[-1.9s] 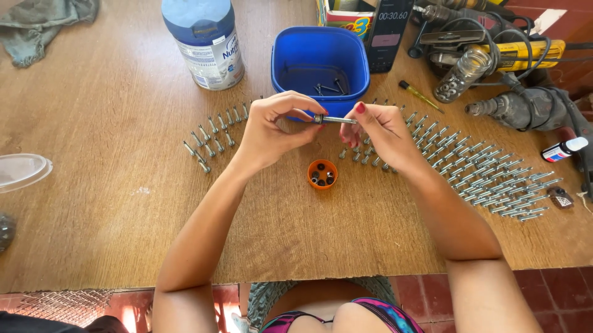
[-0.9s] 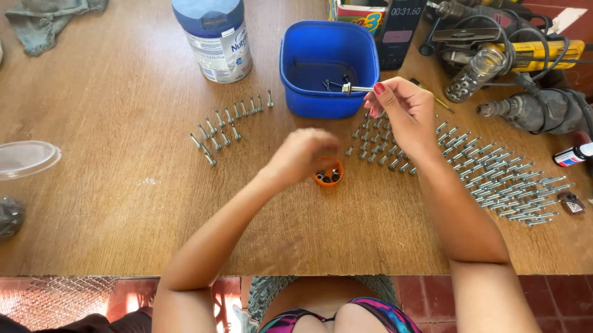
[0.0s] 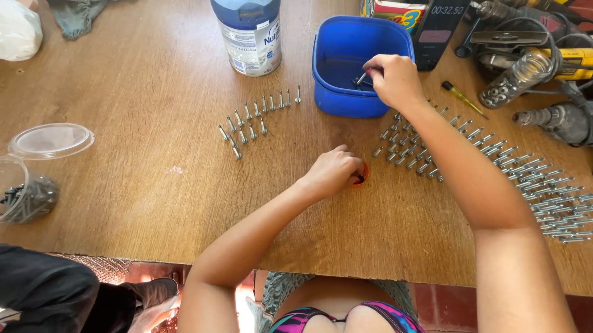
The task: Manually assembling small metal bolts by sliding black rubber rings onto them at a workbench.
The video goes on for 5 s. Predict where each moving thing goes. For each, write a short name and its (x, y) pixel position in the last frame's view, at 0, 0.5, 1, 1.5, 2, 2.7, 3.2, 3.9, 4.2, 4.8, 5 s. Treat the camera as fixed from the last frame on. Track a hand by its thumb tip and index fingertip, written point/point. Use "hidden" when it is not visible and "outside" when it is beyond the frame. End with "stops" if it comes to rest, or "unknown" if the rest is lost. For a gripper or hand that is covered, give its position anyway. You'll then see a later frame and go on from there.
silver metal bolt: (262, 126) (262, 126) (262, 125) (333, 98) (399, 93) (409, 105) (410, 107) (406, 124) (405, 112) (398, 110) (395, 114)
black rubber ring: hidden hidden hidden (366, 154) (385, 99) (385, 96) (383, 98) (388, 124) (385, 113) (379, 111) (383, 118)
left hand: (351, 176)/(360, 177) (357, 175)/(356, 172) (360, 169)/(354, 171) (362, 158)/(362, 154) (389, 107)/(389, 88) (387, 105)/(382, 84) (383, 111)/(382, 92) (384, 134)/(393, 118) (382, 124)/(390, 104) (383, 123)/(387, 104) (383, 127)/(387, 111)
right hand: (370, 68)/(363, 69) (280, 118)/(274, 108) (265, 127)/(261, 119) (339, 81)/(340, 71) (402, 103)/(400, 77) (415, 112)/(426, 101) (422, 120)/(434, 118) (416, 128)/(420, 119) (418, 120)/(427, 102) (415, 112)/(412, 102) (415, 104)/(404, 111)

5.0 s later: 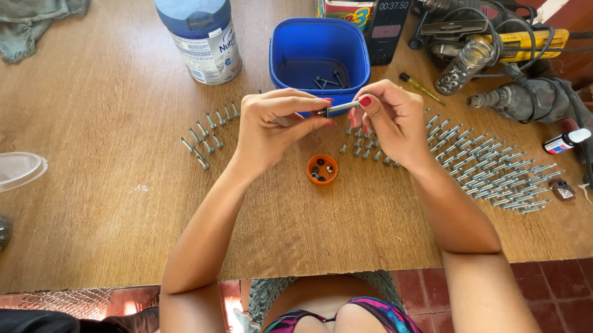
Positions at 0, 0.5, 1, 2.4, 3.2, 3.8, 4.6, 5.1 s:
right hand: (360, 96)/(352, 103) (352, 107)/(353, 92) (361, 93)/(361, 129) (350, 110)/(352, 93) (356, 107)/(349, 88) (357, 107)/(352, 111) (345, 113)/(349, 99) (357, 95)/(357, 130)

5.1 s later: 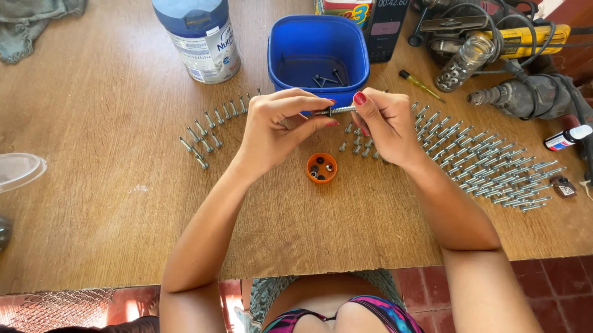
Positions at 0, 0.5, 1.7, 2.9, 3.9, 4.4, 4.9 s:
right hand: (357, 92)/(356, 128) (346, 108)/(345, 91) (344, 106)/(348, 90) (345, 109)/(346, 94) (346, 105)/(349, 94) (358, 96)/(351, 125) (345, 107)/(345, 92)

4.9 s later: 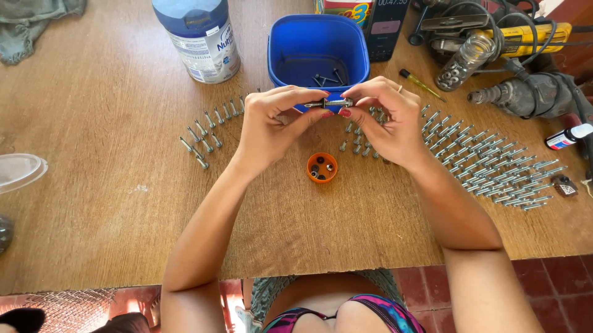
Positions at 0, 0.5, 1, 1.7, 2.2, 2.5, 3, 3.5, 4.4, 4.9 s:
silver metal bolt: (329, 103) (331, 111) (332, 109) (328, 104) (331, 112) (328, 104) (327, 104) (332, 114) (331, 111) (329, 105)
black rubber ring: (323, 103) (330, 112) (330, 109) (323, 103) (331, 112) (326, 104) (327, 104) (333, 115) (331, 111) (326, 104)
left hand: (326, 111)/(327, 94) (330, 118)/(335, 104) (329, 113)/(335, 103) (325, 113)/(327, 95) (331, 117)/(336, 103) (329, 113)/(331, 97) (328, 114)/(330, 98) (333, 122)/(337, 107) (335, 121)/(336, 103) (330, 114)/(329, 95)
right hand: (345, 106)/(345, 92) (354, 95)/(352, 132) (348, 92)/(348, 126) (343, 108)/(344, 95) (353, 94)/(353, 132) (339, 107)/(342, 94) (348, 105)/(342, 94) (356, 96)/(347, 129) (352, 98)/(345, 124) (345, 107)/(345, 94)

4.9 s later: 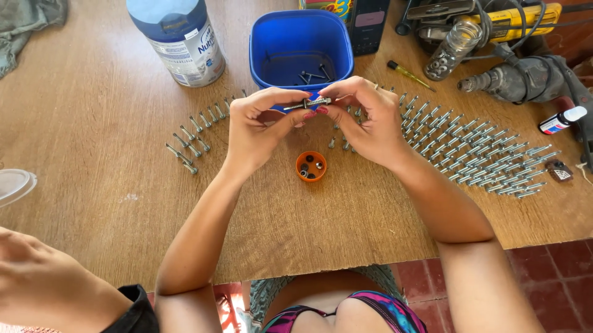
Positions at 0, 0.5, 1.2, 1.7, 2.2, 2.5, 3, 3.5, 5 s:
silver metal bolt: (309, 104) (310, 115) (306, 112) (299, 102) (305, 113) (303, 111) (307, 117) (315, 127) (308, 115)
black rubber ring: (305, 104) (309, 115) (309, 112) (300, 102) (307, 113) (307, 110) (310, 116) (321, 126) hidden
left hand: (310, 113)/(308, 93) (311, 122)/(313, 107) (311, 120)/(312, 104) (304, 112)/(301, 92) (311, 123)/(310, 103) (311, 120)/(309, 100) (315, 128)/(314, 109) (320, 130)/(326, 117) (311, 121)/(311, 105)
right hand: (324, 105)/(323, 92) (327, 95)/(335, 135) (324, 114)/(324, 105) (314, 108)/(310, 92) (329, 112)/(325, 116) (328, 99)/(322, 123) (324, 126)/(327, 108) (338, 101)/(330, 131) (344, 94)/(342, 121)

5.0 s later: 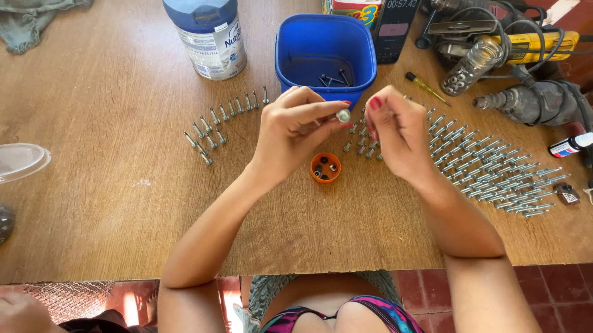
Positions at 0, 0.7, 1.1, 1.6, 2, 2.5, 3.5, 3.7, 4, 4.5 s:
silver metal bolt: (339, 116) (348, 123) (334, 125) (334, 123) (344, 121) (334, 123) (334, 118) (337, 118) (345, 115) (334, 116)
black rubber ring: hidden (346, 123) (340, 124) (331, 124) (333, 124) (336, 123) (332, 118) (330, 119) hidden hidden
left hand: (341, 122)/(344, 106) (344, 126)/(353, 116) (341, 127)/(343, 117) (327, 126)/(331, 121) (338, 125)/(339, 120) (336, 126)/(332, 117) (330, 122)/(329, 113) (329, 124)/(328, 115) (331, 118)/(334, 113) (326, 124)/(326, 114)
right hand: (377, 99)/(369, 126) (365, 101)/(359, 146) (348, 110)/(351, 137) (341, 123)/(338, 122) (350, 106)/(358, 147) (346, 113)/(340, 118) (339, 111)/(337, 116) (340, 117)/(337, 114) (350, 102)/(344, 132) (338, 111)/(335, 119)

